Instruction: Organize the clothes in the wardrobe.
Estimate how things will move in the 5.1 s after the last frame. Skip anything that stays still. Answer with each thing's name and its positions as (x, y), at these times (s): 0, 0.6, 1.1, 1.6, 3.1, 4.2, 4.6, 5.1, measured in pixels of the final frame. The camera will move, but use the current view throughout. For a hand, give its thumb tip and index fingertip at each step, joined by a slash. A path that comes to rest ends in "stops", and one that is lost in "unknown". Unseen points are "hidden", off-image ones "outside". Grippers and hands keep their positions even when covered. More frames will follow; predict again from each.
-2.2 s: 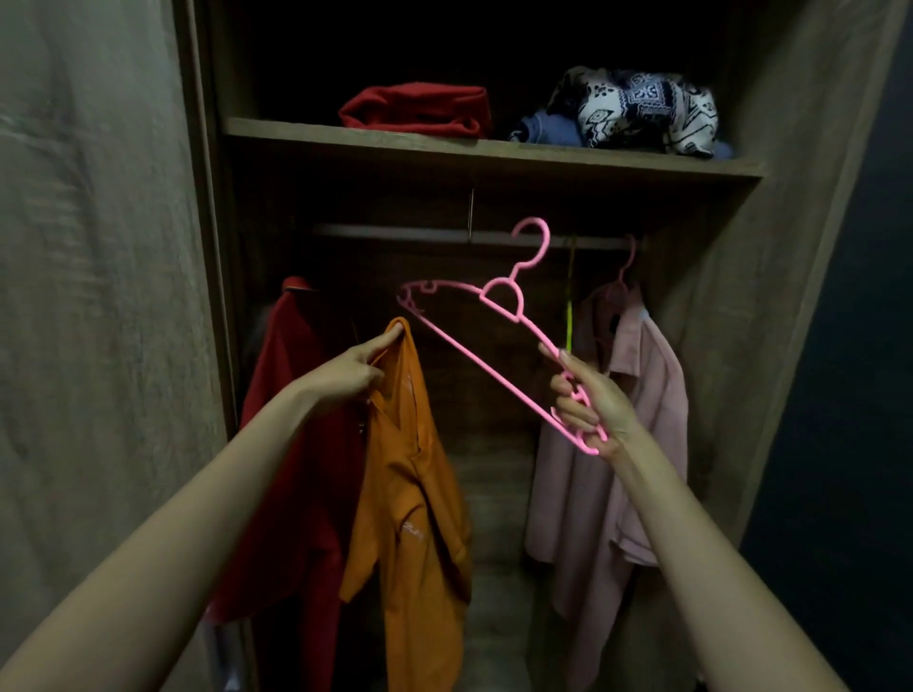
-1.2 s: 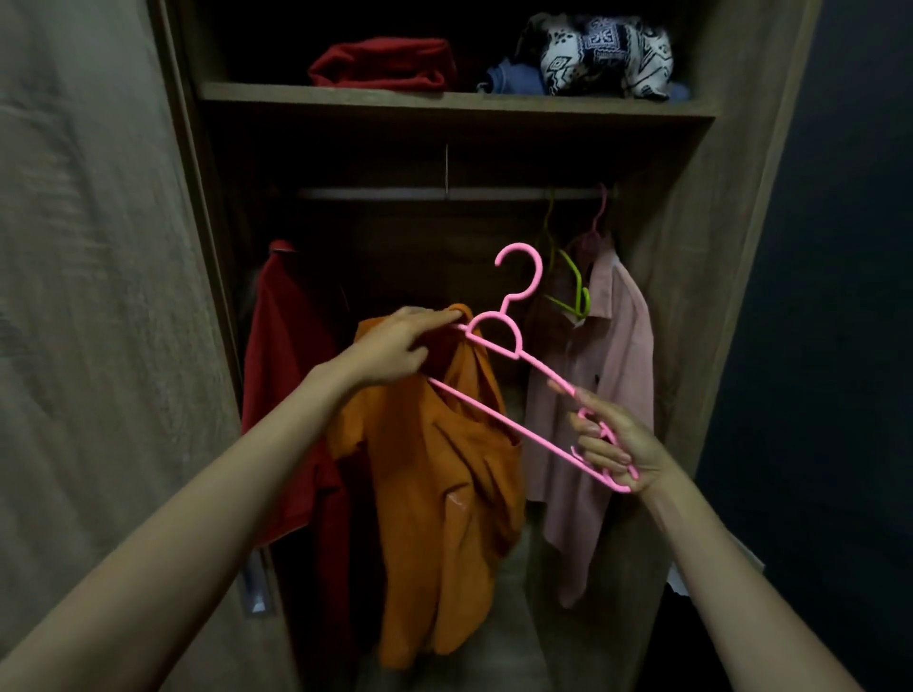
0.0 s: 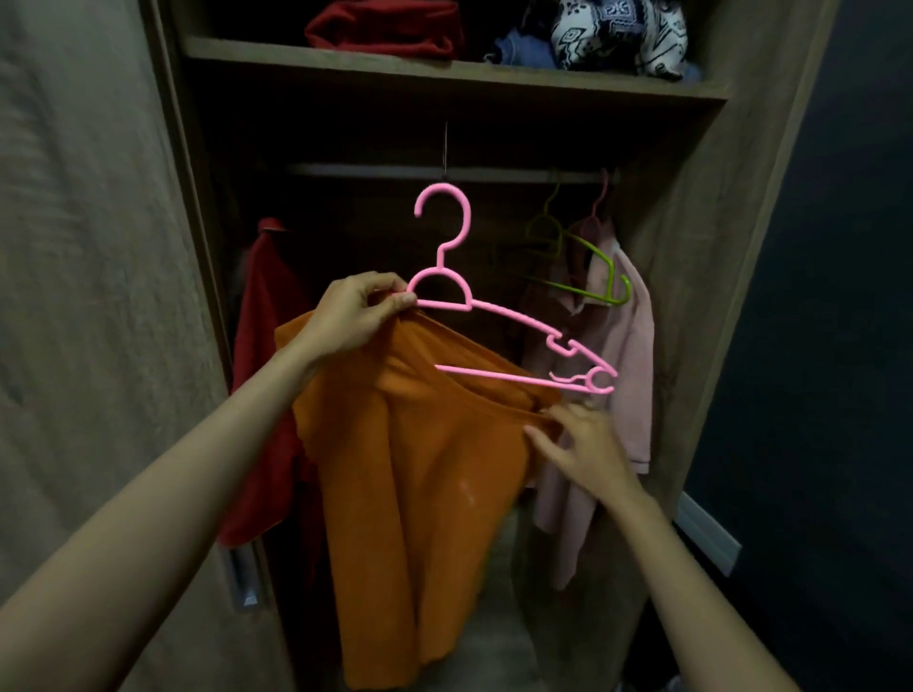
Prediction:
orange T-shirt: (411, 485) (532, 511) (526, 488) (535, 508) (442, 465) (376, 397) (380, 304) (380, 304)
pink plastic hanger: (439, 325) (476, 314) (501, 317) (506, 322) (482, 304) (395, 228) stops
left hand: (414, 297)/(413, 304) (449, 312)/(453, 316) (474, 313)/(473, 322) (479, 316)/(481, 323) (258, 293)/(196, 235) (222, 308)/(168, 239) (233, 292)/(175, 227) (350, 47)/outside
right hand: (529, 427)/(534, 423) (661, 364)/(659, 394) (639, 354)/(630, 368) (649, 349)/(635, 337) (551, 339)/(549, 334) (407, 268)/(407, 258) (414, 278)/(424, 251) (458, 14)/outside

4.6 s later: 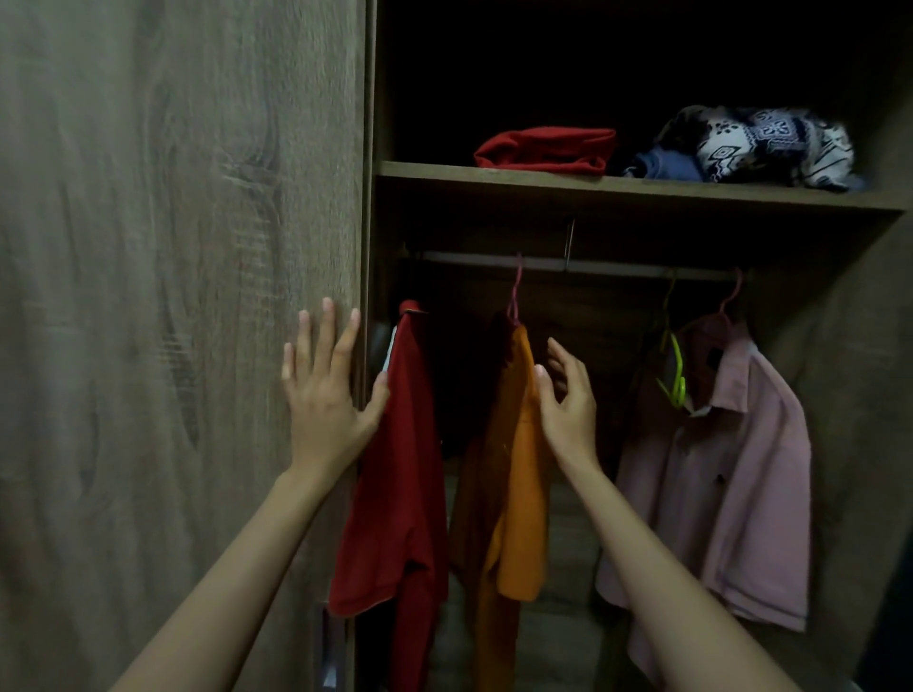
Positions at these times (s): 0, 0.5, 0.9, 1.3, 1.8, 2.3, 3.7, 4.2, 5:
red polo shirt with white trim: (546, 150) (546, 150) (550, 150) (612, 105) (591, 357) (525, 542) (583, 612) (533, 615) (617, 626)
left hand: (383, 369)/(349, 310) (523, 171)/(503, 106) (516, 136)/(512, 133) (558, 106)/(540, 52) (532, 273)/(559, 269) (495, 447)/(507, 454) unknown
right hand: (541, 368)/(552, 342) (623, 142)/(628, 120) (597, 121)/(590, 139) (706, 76)/(670, 92) (683, 276)/(677, 276) (544, 508)/(557, 495) (616, 483)/(606, 474) (558, 485)/(559, 478) (692, 450)/(667, 453)

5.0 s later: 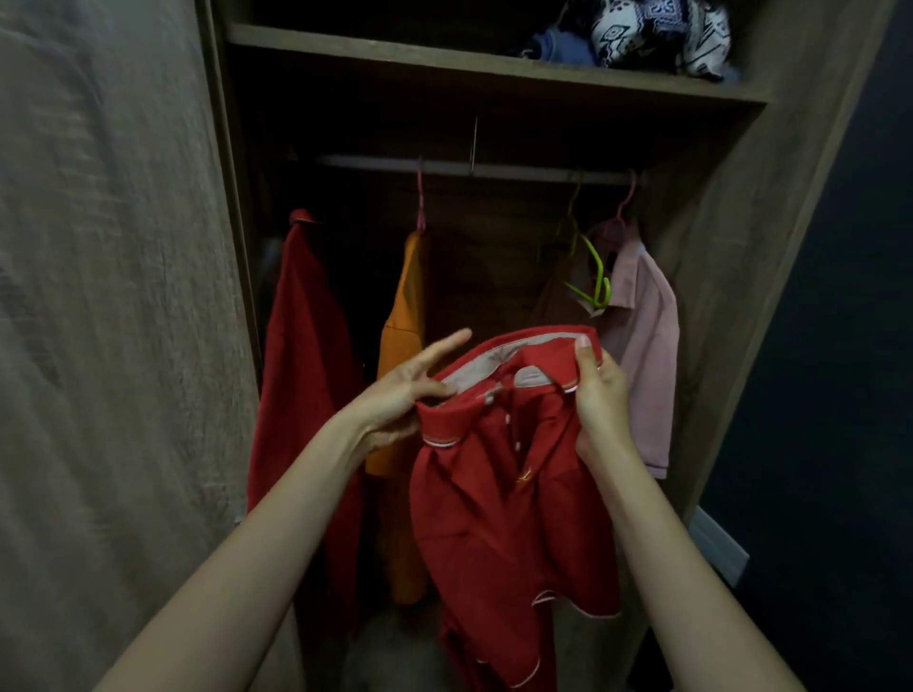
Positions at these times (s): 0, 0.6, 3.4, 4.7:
red polo shirt with white trim: (514, 492) (531, 475) (432, 499) (438, 465)
lime green plastic hanger: (591, 274) (591, 274) (552, 404) (537, 322)
left hand: (460, 397)/(482, 348) (409, 388)/(449, 328) (454, 358)/(496, 328) (506, 278)/(495, 273)
right hand: (578, 338)/(557, 343) (640, 314)/(611, 326) (646, 434)/(603, 433) (550, 460)/(556, 467)

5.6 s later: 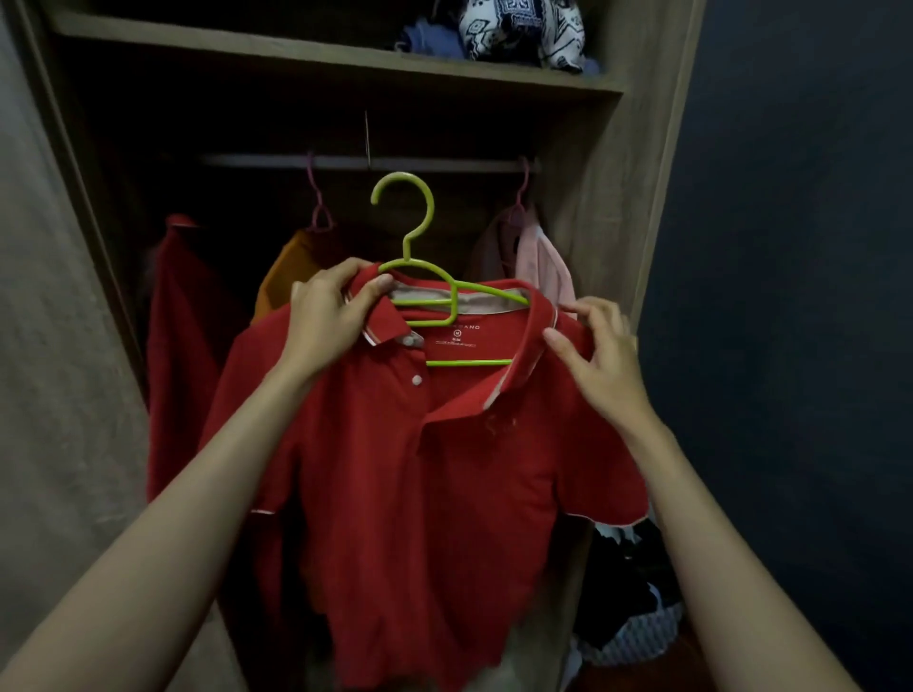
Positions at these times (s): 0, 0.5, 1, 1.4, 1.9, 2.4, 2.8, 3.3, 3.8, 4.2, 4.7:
red polo shirt with white trim: (428, 478) (433, 490) (462, 504) (486, 501) (506, 482) (430, 389) (412, 370) (426, 376) (443, 360) stops
lime green plastic hanger: (422, 308) (444, 327) (464, 336) (491, 325) (475, 303) (411, 230) (399, 211) stops
wooden sliding wardrobe door: (60, 364) (60, 364) (60, 364) (60, 364) (60, 364) (60, 364) (60, 364) (60, 364) (60, 364) (60, 364) outside
left hand: (388, 275)/(384, 280) (401, 294)/(407, 282) (375, 301)/(373, 327) (402, 288)/(400, 312) (275, 280)/(257, 229) (139, 295)/(56, 225) (131, 296)/(44, 223) (140, 304)/(56, 232) (137, 333)/(64, 263) (121, 417)/(60, 350) (114, 439)/(56, 371)
right hand: (549, 333)/(554, 318) (520, 310)/(520, 328) (539, 320)/(527, 343) (613, 354)/(597, 356) (535, 326)/(529, 336) (434, 262)/(432, 277) (414, 243)/(415, 254) (415, 273)/(419, 272) (339, 428)/(357, 391) (203, 576)/(221, 563) (187, 592)/(207, 591)

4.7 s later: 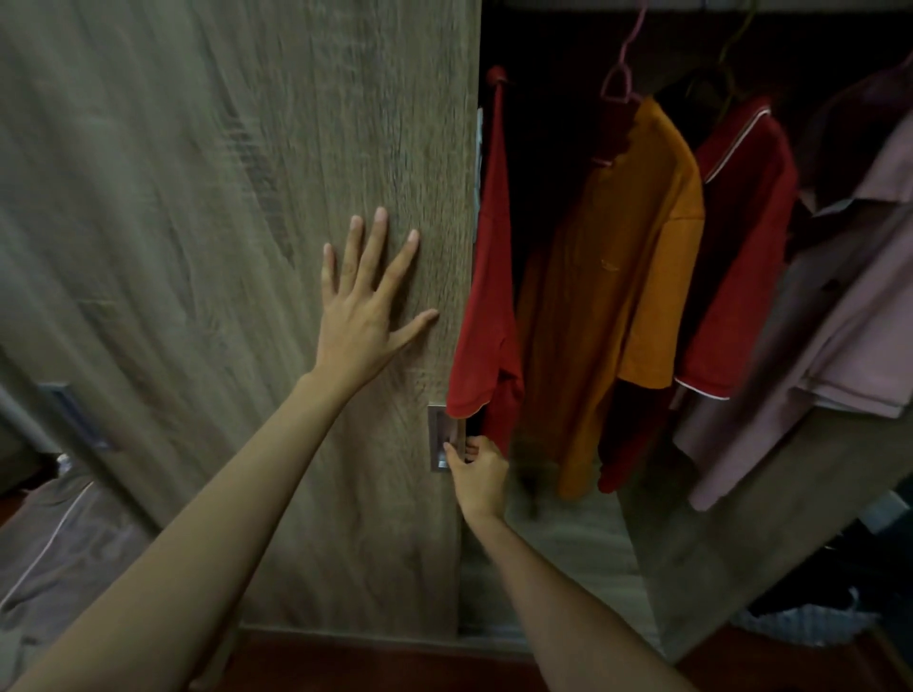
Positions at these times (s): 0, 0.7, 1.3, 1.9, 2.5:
wooden sliding wardrobe door: (264, 264) (404, 276) (647, 275) (839, 287) (907, 301)
left hand: (434, 304)/(404, 230) (535, 328)/(533, 258) (679, 349)/(708, 286) (820, 355)/(865, 290) (860, 358)/(912, 294)
right hand: (444, 446)/(457, 450) (554, 460)/(561, 464) (710, 468)/(709, 471) (824, 475)/(824, 483) (858, 475)/(898, 490)

